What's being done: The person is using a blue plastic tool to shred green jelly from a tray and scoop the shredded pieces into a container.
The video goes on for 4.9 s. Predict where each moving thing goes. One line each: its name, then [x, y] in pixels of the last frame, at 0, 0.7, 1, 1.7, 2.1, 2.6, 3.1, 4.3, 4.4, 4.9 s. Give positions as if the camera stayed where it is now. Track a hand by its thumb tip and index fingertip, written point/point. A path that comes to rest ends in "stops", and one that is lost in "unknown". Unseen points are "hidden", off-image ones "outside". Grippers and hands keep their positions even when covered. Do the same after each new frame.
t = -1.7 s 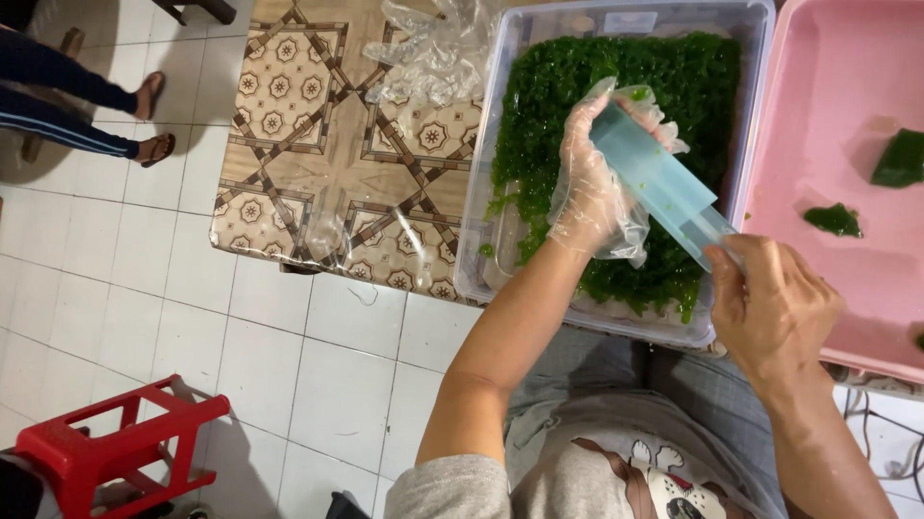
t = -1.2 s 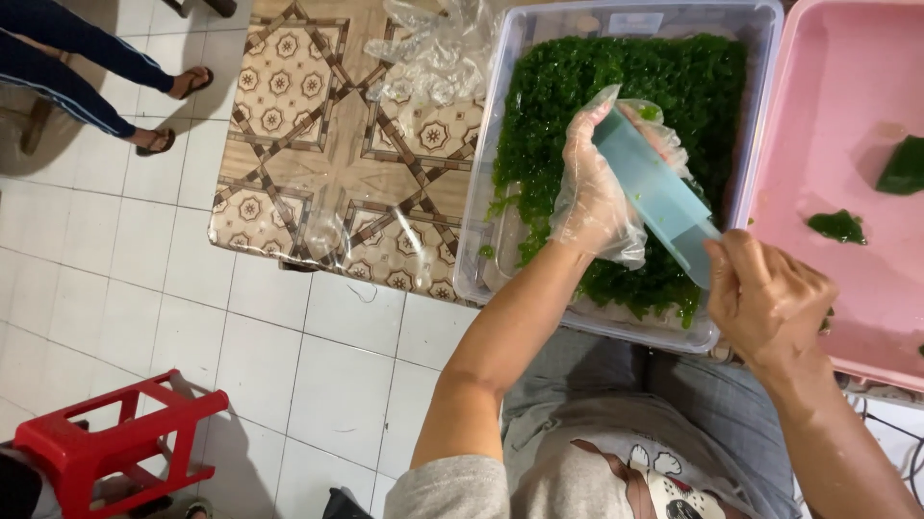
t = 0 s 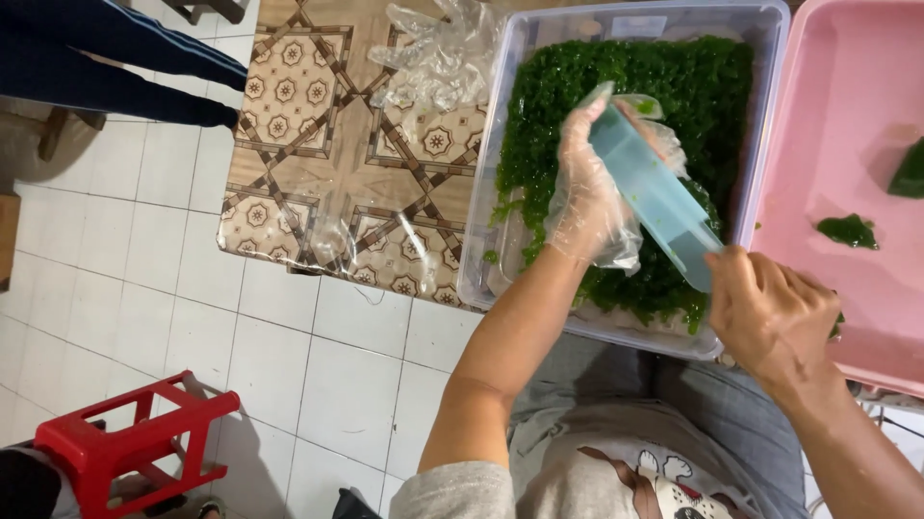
blue plastic shredder tube: [654, 193] [652, 186] [650, 184] [650, 186] [657, 191] [636, 182] [599, 167] [628, 190] stops
pale blue plastic plunger: [707, 238] hidden hidden hidden hidden [688, 252] [808, 189] [718, 190] [722, 188] [708, 193]
left hand: [601, 102]/[613, 91] [606, 109]/[618, 113] [612, 104]/[627, 114] [611, 81]/[648, 108] [654, 105]/[661, 118] [614, 89]/[609, 90] [666, 155]/[648, 117] [657, 232]/[676, 206] [658, 232]/[678, 207] [663, 243]/[671, 222]
right hand: [729, 250]/[723, 271] [726, 237]/[711, 271] [720, 237]/[708, 268] [695, 235]/[710, 251] [689, 243]/[692, 249] [724, 306]/[722, 304] [817, 274]/[806, 274] [766, 228]/[759, 202] [769, 228]/[761, 201] [765, 225]/[751, 199]

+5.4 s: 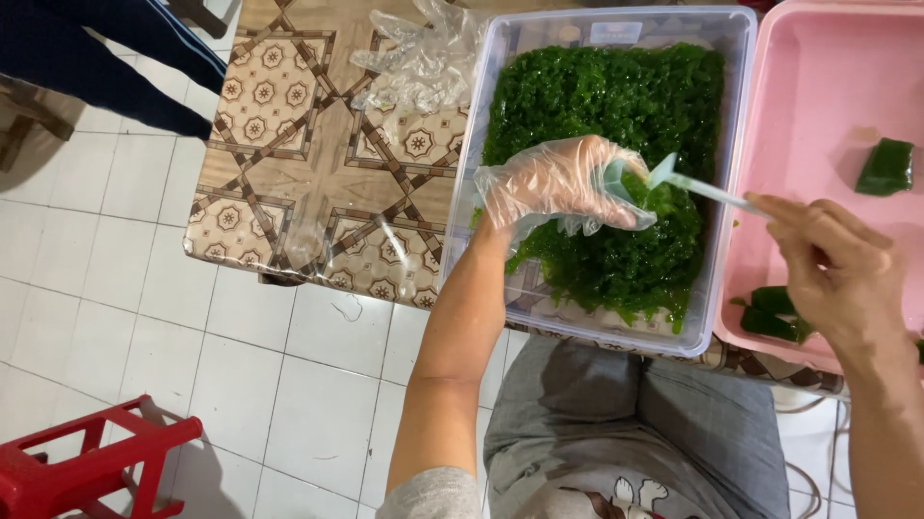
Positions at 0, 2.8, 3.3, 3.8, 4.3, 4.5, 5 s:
blue plastic shredder tube: [614, 185] [582, 213] [582, 186] [619, 145] [625, 166] [630, 170] [636, 162]
pale blue plastic plunger: [710, 192] [687, 215] [649, 286] [663, 309] stops
square green jelly block: [885, 166] [885, 166] [885, 166] [880, 163] [848, 168] [837, 170] [776, 180]
left hand: [639, 230]/[649, 198] [642, 186]/[667, 178] [575, 47]/[638, 122] [559, 20]/[607, 37] [576, 44]/[606, 72] [579, 50]/[606, 79] [623, 33]/[624, 86]
right hand: [773, 225]/[758, 203] [783, 233]/[735, 223] [759, 336]/[684, 287] [884, 191]/[897, 148] [865, 181]/[858, 160] [830, 187]/[827, 156] [683, 223]/[671, 185]

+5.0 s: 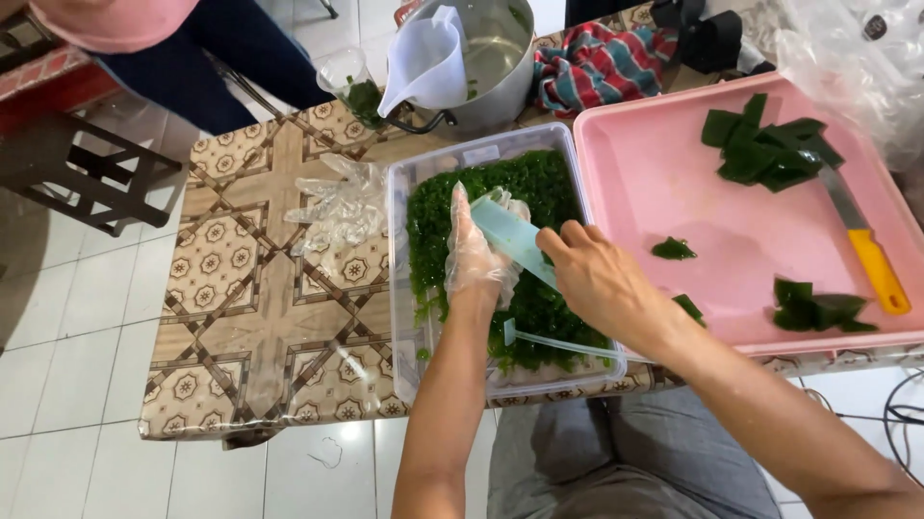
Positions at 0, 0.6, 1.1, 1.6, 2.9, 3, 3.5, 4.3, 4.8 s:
blue plastic shredder tube: [515, 238] [507, 235] [509, 236] [488, 235] [515, 249] stops
pale blue plastic plunger: [575, 346] [575, 346] [575, 346] [560, 337] [555, 291] [557, 296] [556, 289] [558, 287] [561, 282]
square green jelly block: [625, 222] [545, 254] hidden hidden hidden hidden hidden hidden hidden
left hand: [468, 159]/[490, 189] [457, 157]/[474, 196] [435, 178]/[470, 187] [413, 187]/[459, 183] [462, 186]/[481, 194] [464, 186]/[481, 194] [468, 187]/[488, 193] [463, 188]/[479, 200] [461, 189]/[479, 199]
right hand: [569, 273]/[547, 247] [557, 275]/[543, 252] [576, 261]/[567, 259] [614, 338]/[609, 345] [555, 287]/[556, 282] [555, 289]/[558, 288] [554, 280]/[553, 270] [555, 272]/[551, 275] [551, 258]/[552, 270]

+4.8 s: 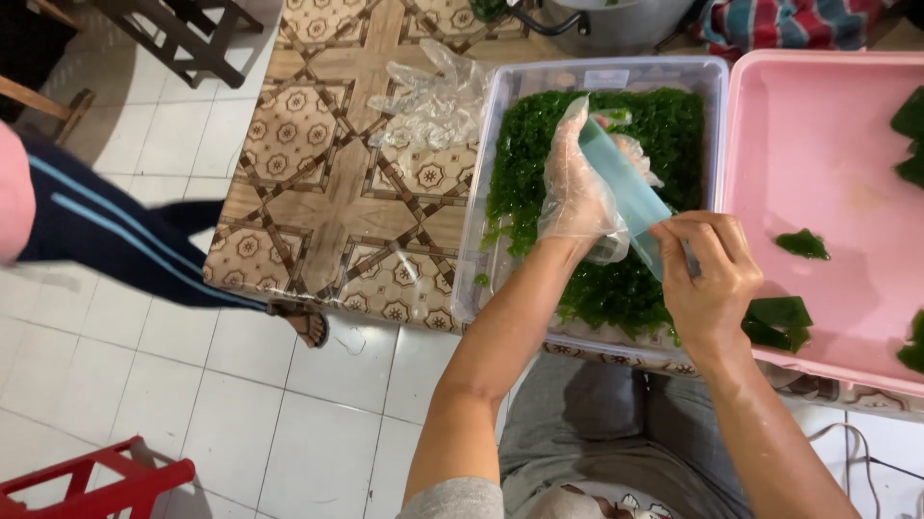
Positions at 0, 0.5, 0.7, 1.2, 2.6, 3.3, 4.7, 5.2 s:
blue plastic shredder tube: [627, 195] [633, 199] [637, 203] [638, 200] [638, 192] [557, 193] [595, 204] [597, 207]
pale blue plastic plunger: [679, 245] [683, 251] [691, 259] [694, 255] hidden [695, 229] [658, 208] [663, 219]
left hand: [583, 110]/[600, 127] [598, 104]/[622, 121] [597, 112]/[623, 124] [600, 118]/[620, 132] [606, 115]/[617, 124] [626, 185]/[589, 129] [628, 242]/[595, 220] [628, 245]/[626, 226]
right hand: [669, 215]/[666, 229] [697, 231]/[661, 217] [725, 221]/[680, 211] [655, 240]/[658, 226] [671, 203]/[676, 215] [761, 284]/[739, 255] [708, 227]/[696, 221] [718, 234]/[702, 239]

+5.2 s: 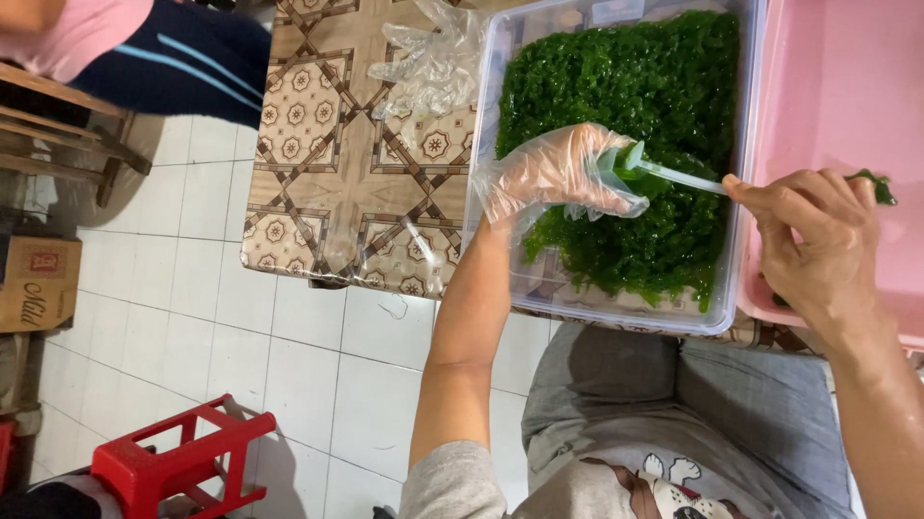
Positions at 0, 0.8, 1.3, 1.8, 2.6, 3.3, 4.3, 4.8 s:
blue plastic shredder tube: [603, 172] [608, 173] [608, 177] [607, 176] [611, 177] [615, 177] [579, 128] [592, 131]
pale blue plastic plunger: [684, 177] [687, 174] [688, 190] [685, 180] [715, 181] [692, 190] [736, 277] [736, 277]
left hand: [638, 213]/[638, 191] [637, 217]/[654, 183] [633, 217]/[653, 172] [637, 216]/[657, 183] [638, 213]/[649, 192] [644, 215]/[654, 185] [510, 22]/[553, 27] [532, 46]/[590, 43]
right hand: [755, 188]/[736, 195] [754, 191]/[742, 188] [771, 188]/[761, 213] [778, 176]/[746, 193] [813, 191]/[785, 196] [821, 200]/[761, 199] [831, 198]/[792, 166] unknown

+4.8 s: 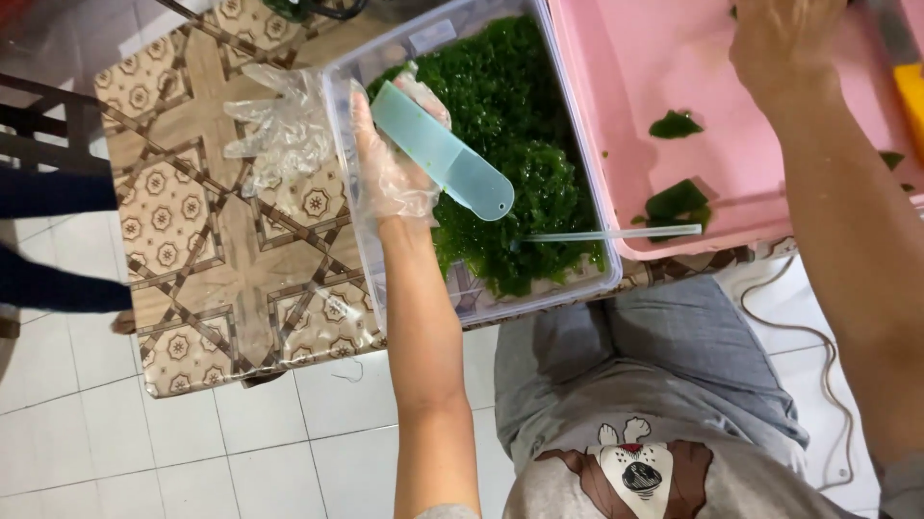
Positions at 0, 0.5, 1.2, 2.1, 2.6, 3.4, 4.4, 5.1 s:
blue plastic shredder tube: [440, 150] [453, 154] [454, 156] [452, 157] [473, 157] [499, 144] [466, 154] [469, 150]
small ragged green jelly piece: [674, 125] [662, 132] [688, 180] [695, 229] [700, 210] hidden hidden hidden
flat green jelly chunk: [676, 200] [676, 200] [640, 196] [626, 187] stops
thin green jelly slice: [865, 165] [865, 165] [865, 165] [865, 165] [865, 165] [865, 165] [865, 165] [861, 105]
left hand: [354, 93]/[406, 76] [370, 90]/[420, 75] [375, 92]/[419, 81] [379, 87]/[419, 85] [377, 105]/[412, 99] [400, 102]/[421, 94] [400, 82]/[440, 85] [400, 83]/[439, 82]

